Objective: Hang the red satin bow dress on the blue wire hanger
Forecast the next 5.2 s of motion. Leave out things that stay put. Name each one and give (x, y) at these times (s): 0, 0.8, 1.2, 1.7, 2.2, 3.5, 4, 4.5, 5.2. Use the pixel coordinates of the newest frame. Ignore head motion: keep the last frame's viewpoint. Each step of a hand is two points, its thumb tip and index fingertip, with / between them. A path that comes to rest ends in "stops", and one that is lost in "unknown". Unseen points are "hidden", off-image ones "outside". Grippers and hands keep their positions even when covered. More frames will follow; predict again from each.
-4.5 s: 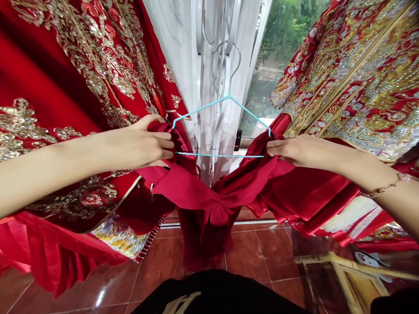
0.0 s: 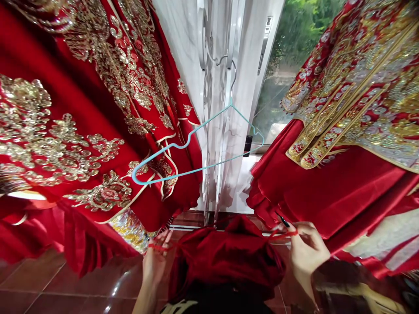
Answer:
red satin bow dress: (226, 257) (214, 226) (216, 233) (200, 231) (204, 225) (212, 222) (214, 223) (213, 215) (212, 213)
blue wire hanger: (219, 144) (216, 145) (223, 142) (228, 140) stops
right hand: (288, 225)/(295, 238) (269, 142)/(265, 139) (274, 130)/(269, 129) (276, 127)/(279, 128) (274, 133)/(274, 139) (285, 206)/(285, 198) (288, 201)/(309, 185) (291, 160)/(357, 118) (293, 165)/(300, 133)

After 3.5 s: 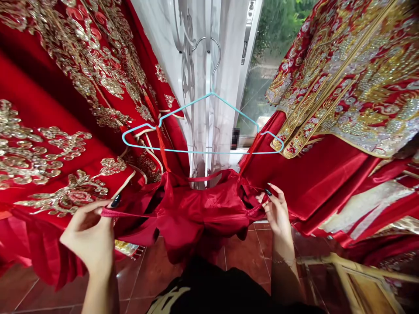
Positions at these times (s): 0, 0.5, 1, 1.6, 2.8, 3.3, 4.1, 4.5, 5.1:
red satin bow dress: (200, 214) (201, 214) (199, 207) (198, 205) (203, 196) (204, 207) (202, 203) (208, 200) (214, 203)
left hand: (116, 210)/(110, 204) (113, 191)/(96, 189) (131, 126)/(97, 104) (144, 144)/(149, 130) (141, 122)/(134, 122) (183, 101)/(167, 114) (214, 164)/(225, 157) (252, 120)/(252, 125) (251, 117)/(266, 124)
right hand: (269, 193)/(270, 185) (272, 187)/(291, 171) (274, 148)/(333, 105) (276, 153)/(283, 121) (271, 124)/(280, 115) unknown

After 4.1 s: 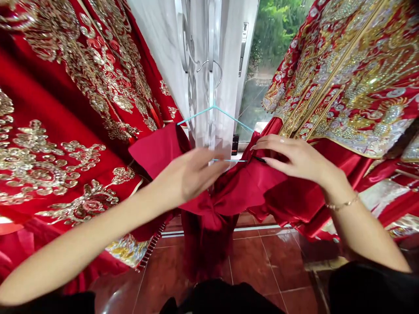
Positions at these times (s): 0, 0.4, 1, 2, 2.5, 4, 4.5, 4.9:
red satin bow dress: (209, 208) (215, 205) (220, 208) (224, 208) (222, 208) (208, 205) (211, 208) (211, 201)
blue wire hanger: (213, 136) (213, 136) (215, 140) (222, 136) (218, 136) (216, 139) (215, 139) (213, 137)
left hand: (221, 171)/(230, 164) (252, 128)/(252, 133) (252, 126)/(265, 131) (261, 130)/(264, 139) (246, 139)/(271, 129) (169, 158)/(170, 140) (168, 152)/(162, 128) (159, 140)/(161, 122)
right hand: (262, 161)/(252, 156) (267, 136)/(267, 127) (285, 120)/(283, 113) (302, 111)/(298, 105) (294, 107)/(290, 100) (255, 144)/(257, 134) (265, 151)/(266, 145) (264, 146)/(260, 139)

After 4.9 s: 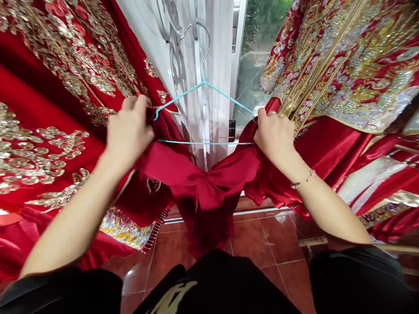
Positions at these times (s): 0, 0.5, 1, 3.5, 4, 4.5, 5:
red satin bow dress: (206, 185) (203, 179) (199, 177) (204, 248) (211, 242) (215, 240) (213, 226)
right hand: (260, 126)/(256, 119) (275, 123)/(261, 119) (269, 120)/(265, 127) (235, 247)/(232, 252) (241, 234)/(244, 239) (251, 211)/(255, 216) (271, 184)/(271, 174)

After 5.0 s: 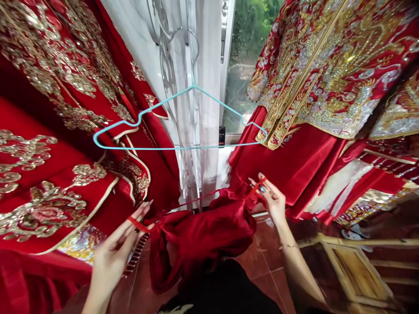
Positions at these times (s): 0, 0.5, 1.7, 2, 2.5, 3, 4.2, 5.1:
red satin bow dress: (204, 237) (190, 221) (168, 230) (163, 232) (174, 220) (200, 212) (187, 217) (194, 201)
left hand: (143, 229)/(143, 209) (96, 150)/(85, 137) (108, 155)/(105, 140) (91, 151)/(83, 131) (133, 130)/(141, 121) (157, 211)/(161, 210) (93, 192)/(90, 187) (142, 122)/(106, 88)
right hand: (261, 189)/(260, 178) (281, 153)/(288, 140) (246, 143)/(251, 125) (251, 130)/(251, 124) (254, 121)/(256, 124) (254, 171)/(251, 170) (254, 175)/(271, 157) (252, 138)/(278, 82)

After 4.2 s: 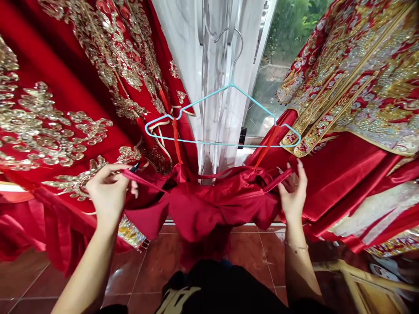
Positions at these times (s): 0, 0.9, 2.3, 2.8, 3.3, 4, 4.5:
red satin bow dress: (208, 209) (218, 194) hidden (222, 189) (221, 187) (221, 190) (217, 184)
left hand: (132, 172)/(130, 168) (178, 116)/(153, 83) unknown
right hand: (277, 181)/(300, 163) (283, 140)/(323, 82) unknown

